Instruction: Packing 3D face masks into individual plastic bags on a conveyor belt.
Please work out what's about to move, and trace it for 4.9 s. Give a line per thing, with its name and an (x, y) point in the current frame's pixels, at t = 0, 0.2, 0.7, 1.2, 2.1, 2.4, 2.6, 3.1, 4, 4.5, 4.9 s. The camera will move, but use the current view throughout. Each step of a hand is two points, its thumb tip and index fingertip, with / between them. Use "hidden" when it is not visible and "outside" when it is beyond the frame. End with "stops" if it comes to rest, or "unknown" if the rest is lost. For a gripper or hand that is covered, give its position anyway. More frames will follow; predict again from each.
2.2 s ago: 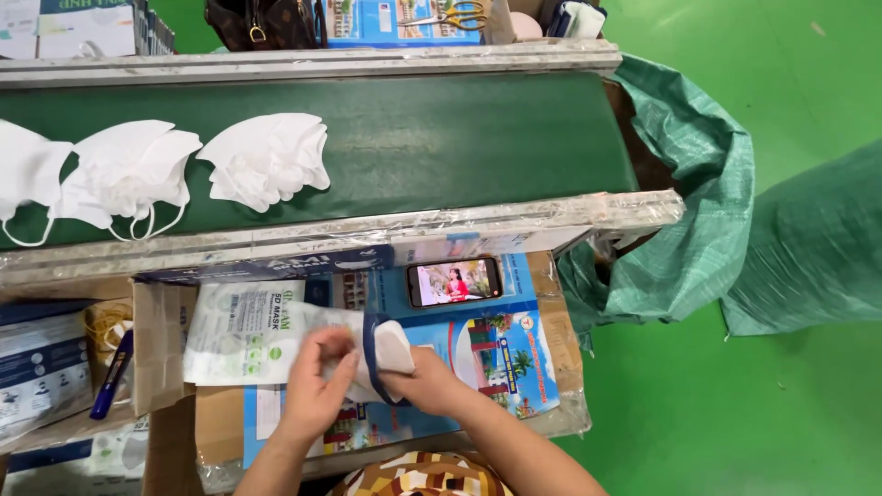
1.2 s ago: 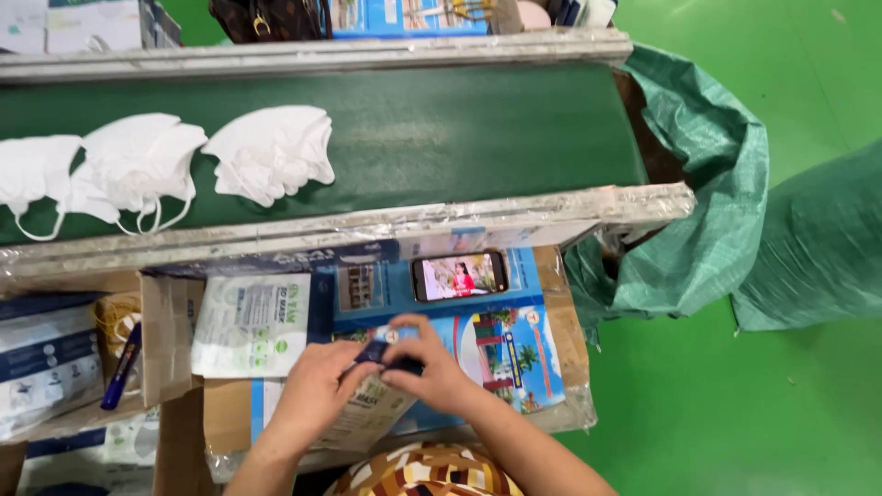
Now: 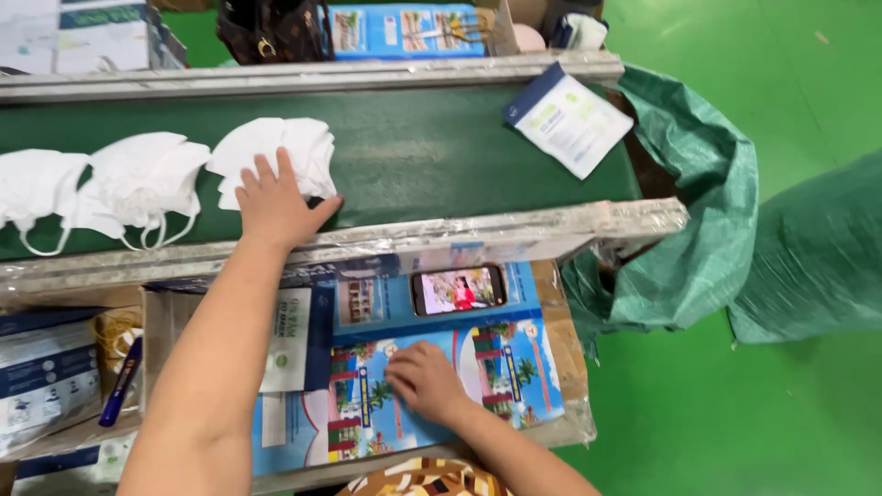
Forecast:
stack of white masks: (273, 156) (275, 148) (363, 347) (390, 374) (414, 370) (382, 372) (363, 391) (390, 351) hidden hidden hidden
white and navy mask bag: (292, 339) (292, 339) (292, 339) (292, 339) (292, 339) (252, 339) (291, 318) (321, 357) (358, 409) (354, 397) (555, 120)
stack of white masks: (142, 180) (142, 180) (142, 180) (142, 180) (142, 180) (142, 180) (142, 180) (142, 180) (142, 180) (142, 180) (263, 167)
left hand: (334, 194)/(272, 139) (300, 186)/(278, 146) (345, 374)/(347, 351) (378, 388)/(381, 332) (323, 337)/(313, 316) (304, 328)/(297, 318) (321, 336)/(314, 337) (367, 361)/(360, 359) (364, 374)/(364, 361) (345, 360)/(346, 353) (308, 199)/(258, 148)
right hand: (391, 374)/(390, 364) (395, 370)/(395, 364) (400, 365)/(404, 310) (397, 382)/(401, 322) (446, 346)/(432, 353) (401, 383)/(389, 355) (386, 397)/(371, 364) (381, 378)/(378, 373) (385, 380)/(384, 361) (400, 378)/(411, 372) (411, 350)/(406, 328)

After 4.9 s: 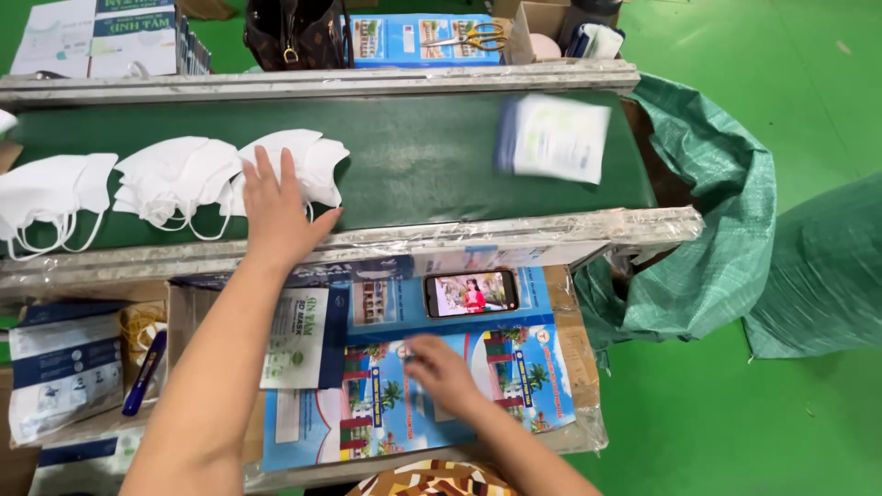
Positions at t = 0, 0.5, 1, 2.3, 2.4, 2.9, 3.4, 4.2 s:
stack of white masks: (292, 167) (346, 261) (385, 375) (394, 368) (406, 397) (394, 352) (371, 366) (381, 365)
white and navy mask bag: (303, 338) (303, 338) (303, 338) (303, 338) (303, 338) (275, 322) (321, 327) (362, 402)
left hand: (327, 202)/(283, 152) (322, 278)/(327, 268) (366, 390)/(352, 323) (372, 379)/(383, 337) (347, 352)/(351, 320) (334, 337)/(325, 322) (356, 364)/(352, 361) (355, 357)/(353, 358)
right hand: (422, 352)/(417, 330) (416, 354)/(406, 335) (403, 396)/(404, 352) (405, 389)/(400, 371) (421, 394)/(413, 376) (411, 383)/(402, 350) (384, 376)/(384, 344) (395, 395)/(385, 377)

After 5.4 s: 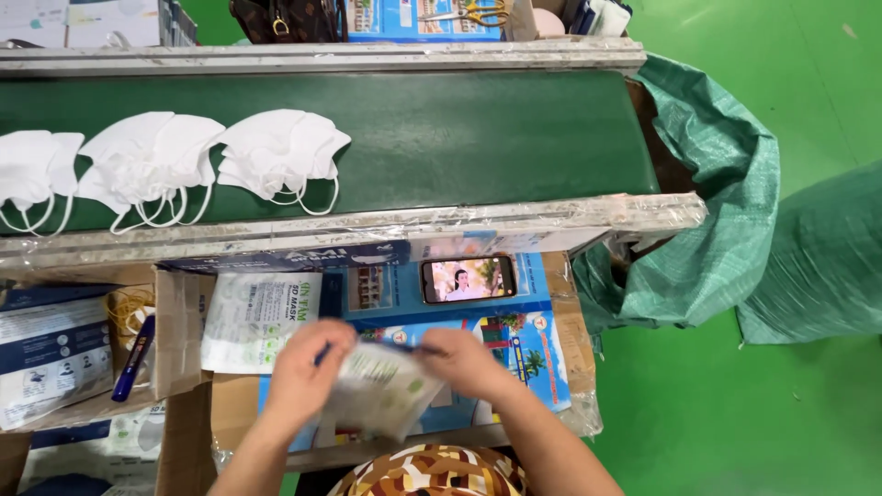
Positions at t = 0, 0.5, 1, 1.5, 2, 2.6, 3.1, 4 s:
white and navy mask bag: (378, 386) (602, 111) stops
stack of white masks: (281, 152) (290, 129) (384, 331) (400, 354) (401, 366) (403, 344) (378, 357) hidden
white and navy mask bag: (269, 321) (269, 321) (269, 321) (269, 321) (269, 321) (270, 323) (312, 327) (353, 395)
left hand: (346, 342)/(347, 334) (324, 170)/(290, 122) (362, 347)/(366, 317) (380, 370)/(392, 324) (383, 374)/(399, 323) (332, 325)/(320, 307) (366, 360)/(354, 353) (374, 357)/(374, 356)
right hand: (420, 357)/(426, 353) (420, 348)/(408, 338) (419, 358)/(416, 304) (395, 374)/(400, 331) (394, 371)/(389, 343) (421, 360)/(408, 336) (388, 356)/(391, 337) (394, 405)/(386, 397)

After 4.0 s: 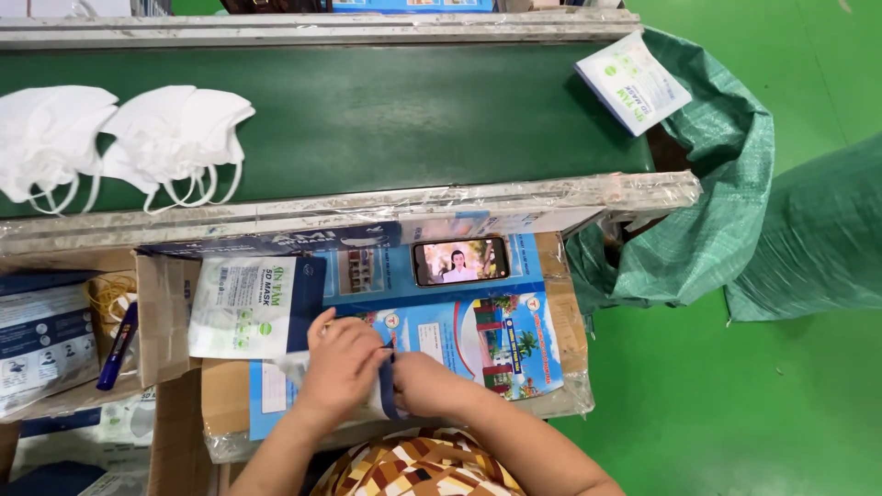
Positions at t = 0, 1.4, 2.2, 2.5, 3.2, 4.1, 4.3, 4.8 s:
white and navy mask bag: (345, 383) (528, 130) stops
stack of white masks: (176, 135) (248, 138) (371, 311) (380, 350) (392, 346) (527, 407) (418, 317) (368, 373)
left hand: (367, 343)/(367, 342) (310, 166)/(250, 110) (356, 339)/(354, 309) (365, 359)/(356, 293) (376, 359)/(378, 295) (309, 310)/(305, 292) (315, 313)/(304, 291) (304, 305)/(295, 309)
right hand: (389, 391)/(381, 383) (422, 326)/(417, 311) (399, 334)/(402, 293) (393, 361)/(412, 301) (392, 356)/(394, 318) (462, 369)/(448, 377) (426, 335)/(425, 330) (402, 379)/(385, 360)

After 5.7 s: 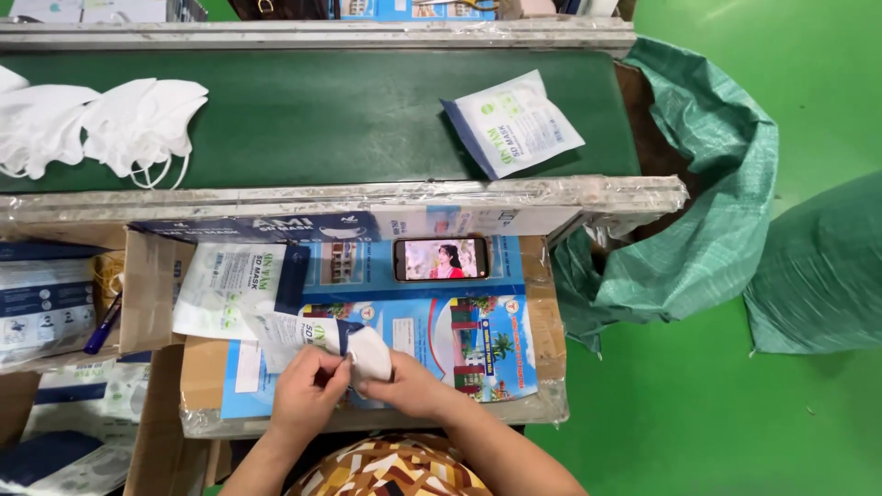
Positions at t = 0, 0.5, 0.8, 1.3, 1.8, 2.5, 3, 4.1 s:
stack of white masks: (368, 354) (417, 348) (407, 357) hidden hidden hidden hidden hidden
white and navy mask bag: (306, 340) (360, 339) (365, 356) (283, 361) (260, 368) (279, 386) (428, 227) (492, 105)
stack of white masks: (143, 123) (143, 123) (143, 123) (143, 123) (143, 123) (143, 123) (143, 123) (329, 321)
left hand: (349, 364)/(339, 368) (401, 365)/(392, 365) (385, 359)/(365, 332) (296, 345)/(296, 343) (274, 342)/(274, 344) (308, 369)/(309, 356) (263, 244)/(244, 214) (314, 339)/(319, 317)
right hand: (363, 387)/(353, 364) (404, 371)/(395, 359) (400, 380)/(386, 354) (339, 388)/(326, 368) (321, 385)/(313, 365) (331, 368)/(333, 358) (428, 288)/(421, 280) (347, 342)/(358, 305)

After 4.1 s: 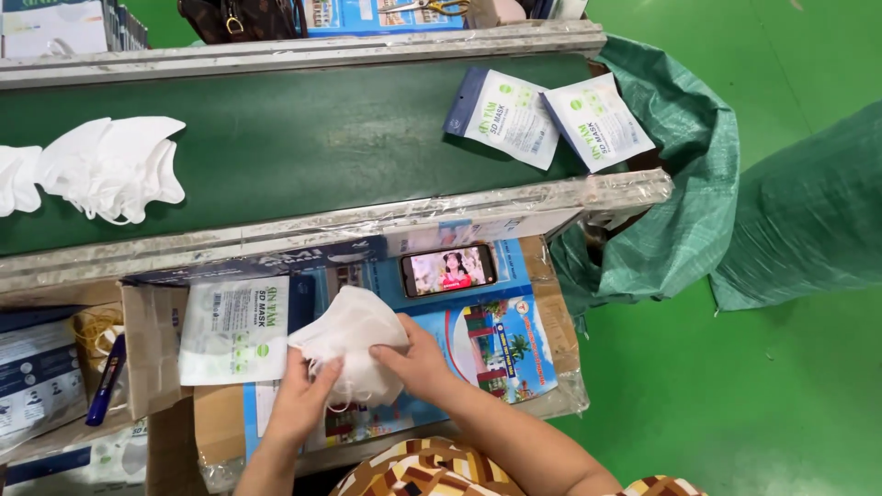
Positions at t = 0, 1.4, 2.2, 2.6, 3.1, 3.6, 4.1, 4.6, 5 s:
stack of white masks: (350, 344) (467, 388) (360, 356) (366, 353) hidden hidden hidden hidden hidden
white and navy mask bag: (244, 329) (246, 327) (303, 346) (327, 372) (327, 410) (345, 412) (346, 415) (340, 407) (337, 408)
left hand: (338, 365)/(337, 341) (304, 330)/(295, 308) (335, 370)/(320, 364) (320, 354)/(314, 338) (338, 362)/(340, 361) (347, 379)/(346, 370) (345, 379)/(341, 370) (331, 375)/(328, 369) (332, 379)/(327, 370)
right hand: (373, 364)/(376, 325) (402, 385)/(390, 385) (361, 357)/(364, 334) (362, 383)/(353, 374) (364, 402)/(357, 394) (365, 379)/(360, 361) (365, 377)/(367, 369) (374, 380)/(387, 370) (372, 379)/(376, 369)

